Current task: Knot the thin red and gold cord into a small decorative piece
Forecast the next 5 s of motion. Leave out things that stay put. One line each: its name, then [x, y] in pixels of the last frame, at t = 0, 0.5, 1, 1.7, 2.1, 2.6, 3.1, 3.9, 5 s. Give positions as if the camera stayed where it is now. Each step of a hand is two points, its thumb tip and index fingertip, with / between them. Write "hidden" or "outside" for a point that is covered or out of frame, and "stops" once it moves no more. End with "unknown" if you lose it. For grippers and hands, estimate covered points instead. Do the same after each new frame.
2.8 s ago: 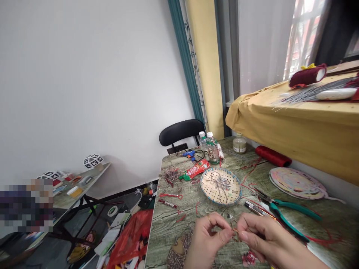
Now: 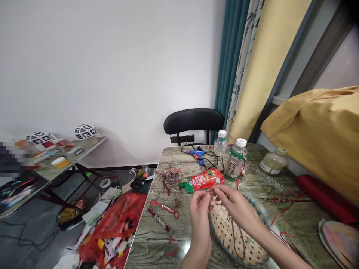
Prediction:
thin red and gold cord: [211, 192] [192, 169] [185, 163] [182, 164] [182, 164] [177, 162] [170, 167] [202, 195] outside
left hand: [209, 191]/[209, 196] [190, 167]/[189, 166] [183, 162]/[183, 163] [179, 163]/[180, 165] [179, 163]/[180, 165] [175, 160]/[174, 159] [165, 164]/[166, 163] [203, 192]/[203, 196] outside
right hand: [210, 189]/[209, 191] [200, 152]/[202, 149] [199, 151]/[201, 149] [193, 148]/[195, 147] [194, 147]/[195, 144] [197, 165]/[197, 162] [190, 169]/[191, 165] [201, 203]/[197, 198] outside

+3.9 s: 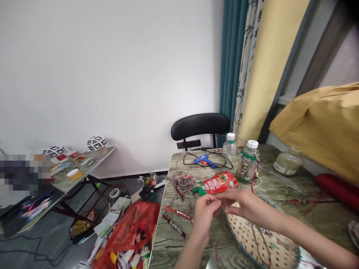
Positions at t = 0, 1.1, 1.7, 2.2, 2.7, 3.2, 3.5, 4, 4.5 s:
thin red and gold cord: [220, 200] outside outside [239, 256] [244, 254] [245, 256] [245, 257] [245, 257] [241, 253]
left hand: [220, 196]/[221, 200] outside outside [244, 253]/[240, 250] [251, 254]/[245, 247] [251, 256]/[245, 248] [251, 256]/[245, 249] [252, 258]/[247, 251] [246, 254]/[241, 245]
right hand: [220, 208]/[215, 202] outside [269, 213]/[266, 205] [270, 216]/[267, 208] [267, 208]/[263, 200] [269, 210]/[266, 202] [265, 221]/[261, 212] [266, 219]/[263, 210] [264, 225]/[260, 216]

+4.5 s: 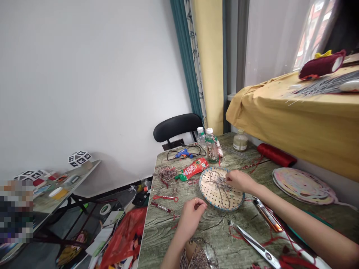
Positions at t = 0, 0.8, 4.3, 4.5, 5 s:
left hand: [208, 203]/[207, 201] [201, 200]/[199, 196] unknown

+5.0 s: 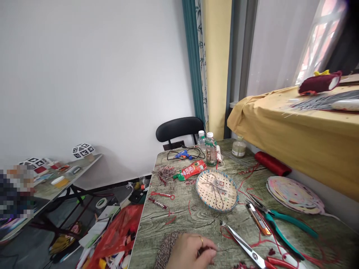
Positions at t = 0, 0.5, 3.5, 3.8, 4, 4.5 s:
red and green spouted pouch: [191, 170] hidden hidden hidden hidden [251, 234]

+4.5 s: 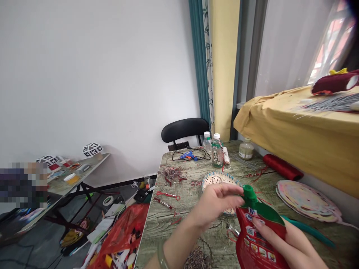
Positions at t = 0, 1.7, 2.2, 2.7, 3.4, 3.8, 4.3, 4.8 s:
thin red and gold cord: hidden [245, 223] [246, 223] [254, 244] outside [256, 234] [242, 213] [240, 216]
red and green spouted pouch: [260, 239] [245, 250] [242, 249] [238, 253] outside [237, 262] [238, 254] [238, 248]
left hand: [251, 197]/[248, 195] [238, 212]/[239, 232] [238, 208]/[242, 223] [246, 223]/[239, 231] outside [269, 243]/[247, 252] [244, 206]/[235, 227] [235, 200]/[238, 216]
right hand: [256, 218]/[247, 222] [254, 229]/[246, 229] unknown

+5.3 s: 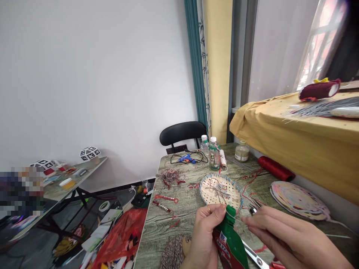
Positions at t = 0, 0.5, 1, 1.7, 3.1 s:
thin red and gold cord: [238, 218] [247, 236] [247, 232] [246, 222] hidden
red and green spouted pouch: [230, 245] [232, 250] [236, 252] [238, 245] [256, 156]
left hand: [226, 205]/[227, 214] [235, 216]/[235, 225] [237, 229]/[244, 241] [235, 222]/[235, 228] [263, 146]/[256, 140]
right hand: [249, 227]/[247, 238] [244, 236]/[256, 248] [248, 246]/[250, 232] [254, 229]/[245, 228] [321, 213]/[295, 220]

